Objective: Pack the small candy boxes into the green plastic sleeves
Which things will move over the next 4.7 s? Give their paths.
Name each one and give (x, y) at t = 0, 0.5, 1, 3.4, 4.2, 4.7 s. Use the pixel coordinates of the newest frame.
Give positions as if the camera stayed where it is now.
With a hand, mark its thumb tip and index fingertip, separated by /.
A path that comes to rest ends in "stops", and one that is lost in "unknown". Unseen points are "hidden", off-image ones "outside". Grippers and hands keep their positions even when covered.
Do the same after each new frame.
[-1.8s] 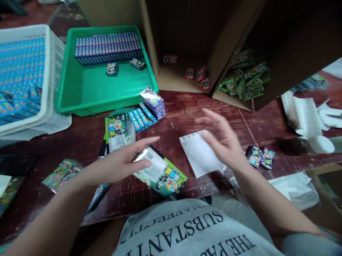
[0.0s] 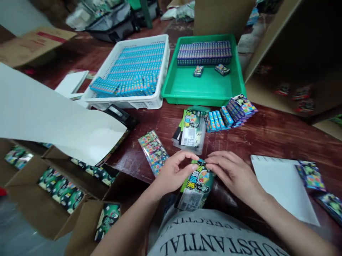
green plastic sleeve: (194, 185) (160, 157) (170, 138) (146, 139) stops
sleeve filled with candy boxes: (154, 152) (147, 149) (140, 147) hidden hidden hidden
green plastic sleeve: (191, 129) (191, 129) (191, 129) (229, 174) (218, 171) (221, 174)
left hand: (196, 165)/(197, 160) (124, 149)/(122, 145) (149, 159)/(141, 142) (228, 189)/(241, 171) (209, 153)/(202, 135) (213, 146)/(213, 143)
right hand: (210, 165)/(205, 162) (154, 139)/(155, 134) (170, 124)/(171, 119) (266, 192)/(265, 193) (234, 152)/(234, 140) (233, 151)/(228, 147)

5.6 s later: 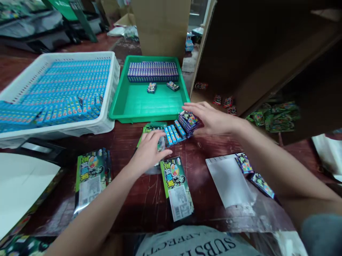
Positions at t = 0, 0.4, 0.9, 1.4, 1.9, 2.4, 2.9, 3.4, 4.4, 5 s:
green plastic sleeve: (177, 188) (177, 188) (177, 188) (177, 188) (185, 188) (177, 194) (179, 186) (185, 188) hidden (186, 183)
blue candy box: (168, 136) (165, 144) (207, 187) (212, 187) (213, 186) (215, 203) (205, 189) hidden hidden hidden
purple candy box: (189, 118) (200, 143) (219, 190) (231, 195) (226, 190) (229, 204) (215, 192) (210, 188) hidden hidden
red candy box: (217, 100) (217, 100) (217, 100) (217, 100) (217, 100) (217, 100) (217, 100) (217, 100) (220, 99) (236, 191)
green candy box: hidden hidden hidden hidden hidden hidden hidden hidden (258, 107) (263, 197)
left hand: (171, 151)/(167, 137) (169, 158)/(164, 133) (200, 199)/(207, 174) (211, 202)/(217, 174) (175, 194)/(201, 194) (178, 210)/(184, 180) (184, 202)/(186, 175) (186, 196)/(191, 172) (223, 104)/(224, 95) (238, 200)/(246, 175)
right hand: (193, 134)/(181, 110) (200, 159)/(190, 130) (215, 209)/(212, 170) (228, 222)/(231, 173) (218, 206)/(222, 168) (225, 227)/(215, 184) (216, 210)/(211, 175) (210, 206)/(206, 175) (254, 108)/(257, 101) (280, 209)/(275, 201)

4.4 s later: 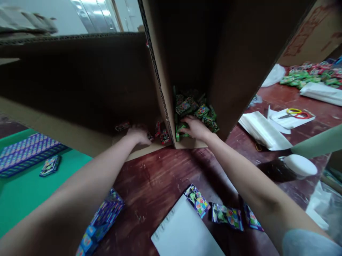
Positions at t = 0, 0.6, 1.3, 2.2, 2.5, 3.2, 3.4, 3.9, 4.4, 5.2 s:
red candy box: (149, 137) outside outside outside outside outside outside hidden hidden hidden
green candy box: (183, 129) outside outside outside outside outside outside outside hidden hidden
left hand: (152, 143)/(150, 131) outside outside outside outside outside outside outside unknown
right hand: (180, 132)/(180, 123) outside outside outside outside outside outside outside outside outside

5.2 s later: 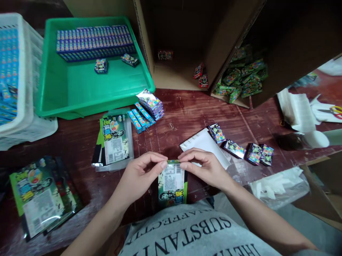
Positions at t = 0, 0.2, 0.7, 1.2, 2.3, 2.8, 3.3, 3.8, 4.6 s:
green plastic sleeve: (172, 185) (175, 184) (189, 181) (190, 177) (182, 186) (138, 183) (119, 197) (59, 229) outside
left hand: (166, 164)/(166, 165) (173, 159)/(170, 162) (197, 158)/(195, 160) (199, 155)/(198, 156) (186, 166)/(183, 162) (118, 185)/(120, 157) (82, 226)/(75, 208) outside (50, 190)/(12, 182)
right hand: (182, 168)/(180, 165) (182, 161)/(184, 160) (199, 135)/(193, 131) (199, 133)/(197, 133) (194, 163)/(192, 137) (199, 162)/(198, 148) (151, 170)/(157, 171) (38, 204)/(64, 188) (122, 182)/(115, 153)

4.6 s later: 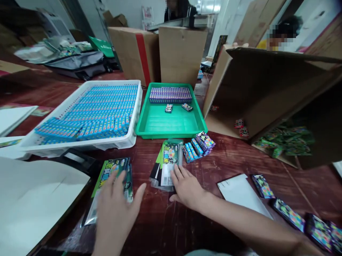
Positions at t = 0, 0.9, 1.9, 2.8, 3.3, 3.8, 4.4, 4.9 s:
green plastic sleeve: (170, 164) (187, 201) (192, 207) (202, 219) (201, 216) (199, 214) (198, 219) (190, 219)
blue candy box: (187, 154) (187, 154) (187, 154) (187, 154) (187, 154) (187, 154) (192, 150) (197, 147)
purple candy box: (205, 140) (205, 140) (205, 140) (205, 140) (205, 140) (205, 140) (205, 140) (214, 160)
left hand: (143, 186)/(126, 172) (197, 203)/(198, 202) (199, 197)/(196, 189) (189, 192)/(187, 189) (191, 186)/(190, 186) (190, 186)/(190, 185) (195, 190)/(196, 187) (184, 188)/(186, 190)
right hand: (170, 201)/(171, 172) (199, 204)/(201, 194) (200, 190)/(197, 190) (206, 192)/(202, 184) (201, 184)/(201, 184) (203, 189)/(200, 186) (189, 166)/(180, 152) (199, 154)/(188, 135)

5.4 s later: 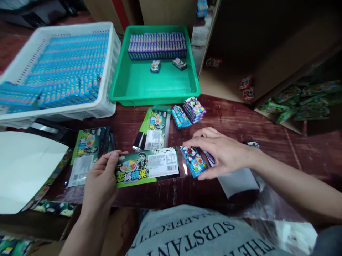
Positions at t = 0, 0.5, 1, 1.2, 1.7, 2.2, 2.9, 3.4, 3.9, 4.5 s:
green plastic sleeve: (147, 166) (155, 175) (155, 175) (154, 174) (159, 176) (166, 176) (173, 170) (184, 160) stops
blue candy box: (194, 161) (188, 171) (189, 168) (191, 163) (190, 178) hidden hidden hidden hidden hidden
purple candy box: (209, 156) (204, 163) (201, 168) (201, 165) (202, 171) (203, 179) (208, 169) hidden hidden hidden
red candy box: (245, 83) (245, 83) (245, 83) (245, 83) (245, 83) (245, 83) (245, 83) (245, 83) (249, 82) (237, 187)
green candy box: hidden hidden hidden hidden hidden hidden hidden (298, 110) (309, 135) (272, 206)
left hand: (119, 151)/(120, 153) (131, 169)/(134, 168) (170, 188)/(169, 164) (169, 188)/(167, 162) (174, 191)/(174, 165) (180, 190)/(181, 164) (190, 179)/(196, 157) (239, 123)/(245, 108) (262, 85)/(257, 66) (246, 203)/(262, 173)
right hand: (202, 181)/(182, 146) (189, 190)/(181, 156) (195, 181)/(188, 159) (196, 175)/(192, 155) (195, 192)/(187, 167) (214, 193)/(201, 171) (215, 184)/(211, 161) (278, 119)/(295, 105) (304, 144)/(314, 123) (271, 224)/(283, 189)

